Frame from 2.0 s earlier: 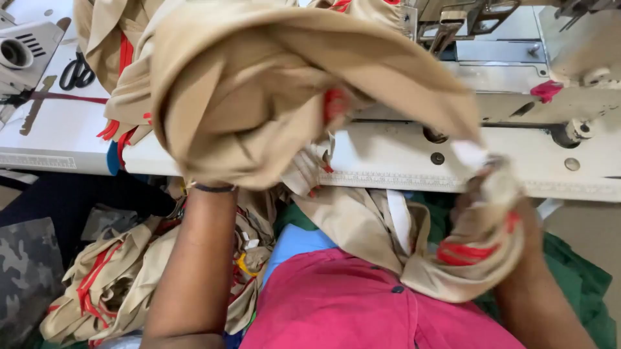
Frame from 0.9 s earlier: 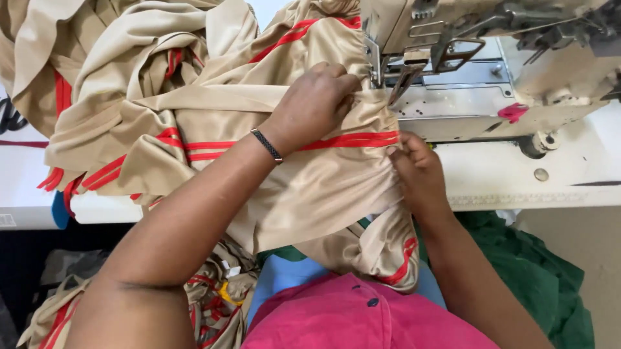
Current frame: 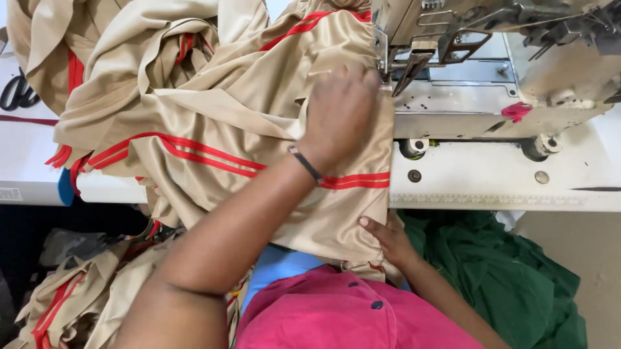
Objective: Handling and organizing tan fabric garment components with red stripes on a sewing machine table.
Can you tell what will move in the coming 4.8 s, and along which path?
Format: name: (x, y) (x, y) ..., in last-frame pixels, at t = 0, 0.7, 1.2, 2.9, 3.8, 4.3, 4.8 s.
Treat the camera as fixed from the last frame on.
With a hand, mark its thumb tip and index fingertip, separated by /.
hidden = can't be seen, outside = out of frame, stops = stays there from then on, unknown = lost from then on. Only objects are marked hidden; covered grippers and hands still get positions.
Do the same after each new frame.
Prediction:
tan fabric panel with red stripes: (243, 170) (247, 157) (247, 112) (272, 61) stops
tan fabric panel with red stripes: (369, 269) (364, 255) (375, 217) (282, 147) (303, 165) (267, 175) (262, 168)
tan fabric panel with red stripes: hidden hidden hidden (389, 266) (377, 257) (370, 251) (357, 248)
white elastic band: hidden (376, 223) (393, 164) (395, 227) hidden hidden (368, 227)
left hand: (363, 85)/(364, 86) (362, 101)/(363, 100) (376, 60)/(361, 30) unknown
right hand: (364, 221)/(367, 196) (369, 212)/(349, 229) (387, 151)/(371, 179) (387, 242)/(381, 247) (361, 194)/(354, 188) (369, 209)/(360, 202) (365, 219)/(347, 233)

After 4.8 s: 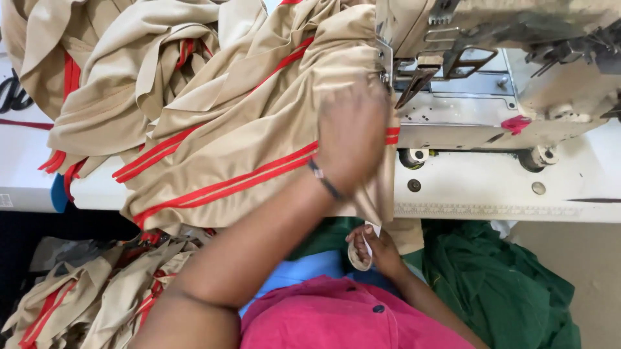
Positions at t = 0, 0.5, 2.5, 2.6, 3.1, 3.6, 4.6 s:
tan fabric panel with red stripes: (267, 174) (268, 137) (244, 88) stops
tan fabric panel with red stripes: (360, 254) (376, 238) (392, 197) (392, 197) (370, 189) (324, 176) (271, 92)
pile of tan striped fabric: (126, 68) (126, 68) (118, 45) (124, 46) (139, 66) stops
white elastic band: (372, 233) (391, 189) (402, 127) (402, 127) (385, 106) (403, 158) (391, 168)
left hand: (399, 116)/(374, 75) (380, 74)/(374, 48) (214, 4)/outside (223, 26)/outside (347, 221)/(345, 203) (238, 165)/(244, 175) (213, 20)/outside
right hand: (370, 225)/(351, 239) (388, 177)/(367, 211) (579, 135)/(574, 143) (567, 149)/(562, 158) (364, 203)/(360, 178) (430, 190)/(433, 180) (419, 241)/(404, 234)

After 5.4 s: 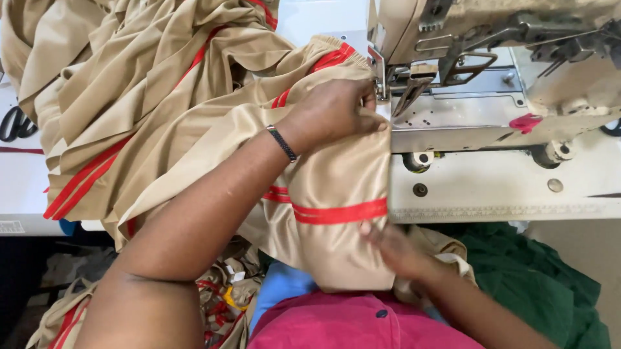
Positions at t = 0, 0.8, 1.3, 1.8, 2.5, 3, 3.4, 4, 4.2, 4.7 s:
tan fabric panel with red stripes: (325, 208) (291, 209) (292, 186) (336, 119) (327, 64) stops
tan fabric panel with red stripes: (437, 252) (437, 252) (421, 266) (395, 242) (390, 222) (353, 225) (224, 153) (250, 142) (255, 144) (257, 183)
tan fabric panel with red stripes: hidden hidden hidden hidden hidden hidden (373, 339) (381, 291) stops
white elastic band: (384, 111) (380, 203) (378, 248) (391, 183) (388, 122) (386, 122) (397, 253) hidden hidden hidden
left hand: (379, 122)/(371, 110) (396, 151)/(363, 109) (360, 124)/(352, 88) (367, 68)/(355, 36) (376, 202)/(374, 186) (314, 279)/(325, 244) (31, 103)/outside (382, 121)/(379, 103) (388, 126)/(373, 113) (363, 116)/(357, 110)
right hand: (357, 217)/(338, 219) (372, 228)/(364, 231) (375, 234)/(359, 253) (387, 164)/(370, 195) (394, 222)/(400, 209) (378, 260)/(367, 240) (414, 258)/(407, 267) (405, 169)/(392, 176) (381, 172)/(368, 185) (363, 224)/(362, 222)

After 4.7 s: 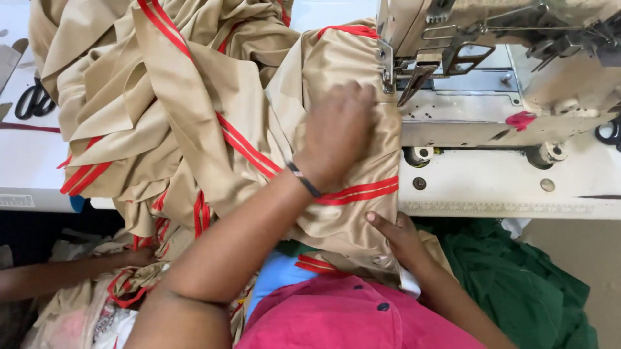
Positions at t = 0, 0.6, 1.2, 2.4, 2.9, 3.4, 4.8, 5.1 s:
tan fabric panel with red stripes: (267, 165) (261, 158) (272, 130) (275, 82) stops
tan fabric panel with red stripes: (388, 267) (388, 267) (365, 243) (302, 238) (257, 284) (294, 166) (313, 185) (352, 169)
tan fabric panel with red stripes: hidden hidden hidden (404, 266) (396, 272) (420, 284) (378, 258) (379, 266)
white elastic band: hidden hidden (390, 197) (392, 219) (467, 207) (411, 210) hidden hidden
left hand: (369, 107)/(363, 101) (397, 112)/(369, 59) (392, 113)/(362, 62) (298, 207)/(302, 195) (225, 232)/(240, 173) (255, 57)/(246, 55) (401, 134)/(373, 100) (404, 119)/(369, 65)
right hand: (365, 214)/(363, 212) (373, 227)/(370, 236) (390, 190)/(372, 214) (448, 212)/(451, 209) (511, 201)/(420, 206) (411, 242)/(404, 219) (367, 206)/(365, 202) (379, 234)/(384, 253)

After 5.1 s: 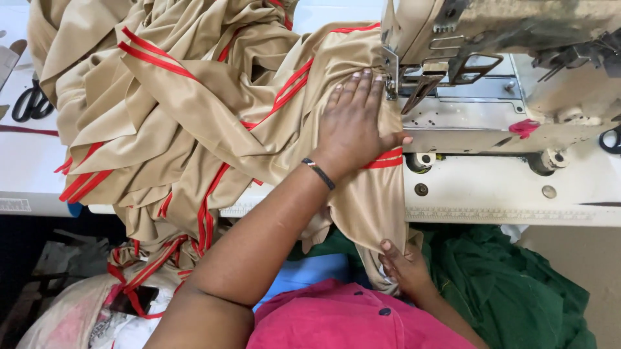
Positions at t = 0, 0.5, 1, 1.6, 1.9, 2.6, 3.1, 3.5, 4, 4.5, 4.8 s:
tan fabric panel with red stripes: (359, 174) (314, 145) (333, 117) (341, 47) stops
tan fabric panel with red stripes: (383, 271) (377, 256) (384, 214) (363, 187) (357, 227) (259, 132) (319, 140) (305, 154) (315, 166) (307, 190) (309, 183)
tan fabric panel with red stripes: hidden hidden hidden hidden hidden (357, 261) outside (362, 268) stops
white elastic band: hidden (387, 218) (395, 143) (387, 110) (386, 108) (394, 230) (514, 210) (407, 169) (391, 104) (392, 100) hidden
left hand: (412, 125)/(377, 71) (404, 142)/(365, 84) (374, 53)/(371, 27) (350, 166)/(348, 168) (365, 238)/(351, 217) (22, 130)/(101, 38) (216, 91)/(216, 82) (328, 98)/(338, 75) (391, 127)/(377, 108) (391, 110)/(369, 86) (366, 87)/(362, 82)
right hand: (383, 239)/(388, 258) (388, 214)/(367, 240) (396, 135)/(374, 158) (363, 180)/(375, 143) (371, 214)/(382, 178) (382, 257)/(380, 259) outside (415, 181)/(428, 149) (371, 207)/(379, 231) (365, 235)/(359, 228) (381, 206)/(383, 216)

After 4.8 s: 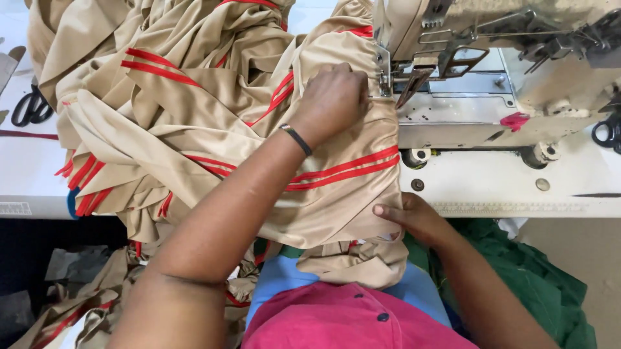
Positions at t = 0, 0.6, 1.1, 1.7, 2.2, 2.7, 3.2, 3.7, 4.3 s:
tan fabric panel with red stripes: (306, 182) (312, 194) (264, 193) (266, 130) (275, 99) (290, 80) stops
tan fabric panel with red stripes: (354, 264) (354, 264) (354, 264) (352, 238) (347, 230) (345, 175) (327, 222) (281, 173) (337, 159)
white elastic band: hidden hidden hidden (385, 200) (387, 137) (386, 172) (374, 215) (417, 227) hidden
left hand: (359, 87)/(355, 83) (367, 101)/(362, 89) (401, 125)/(363, 72) (383, 99)/(359, 61) (352, 33)/(349, 34) (327, 148)/(332, 165) (276, 243)/(291, 226) (167, 21)/(160, 2) (369, 93)/(363, 99)
right hand: (377, 204)/(379, 214) (367, 225)/(362, 224) (383, 241)/(390, 270) (383, 184)/(364, 212) (393, 154)/(374, 165) (418, 145)/(426, 134) (356, 240)/(359, 246) (412, 257)/(400, 255) (375, 189)/(370, 206)

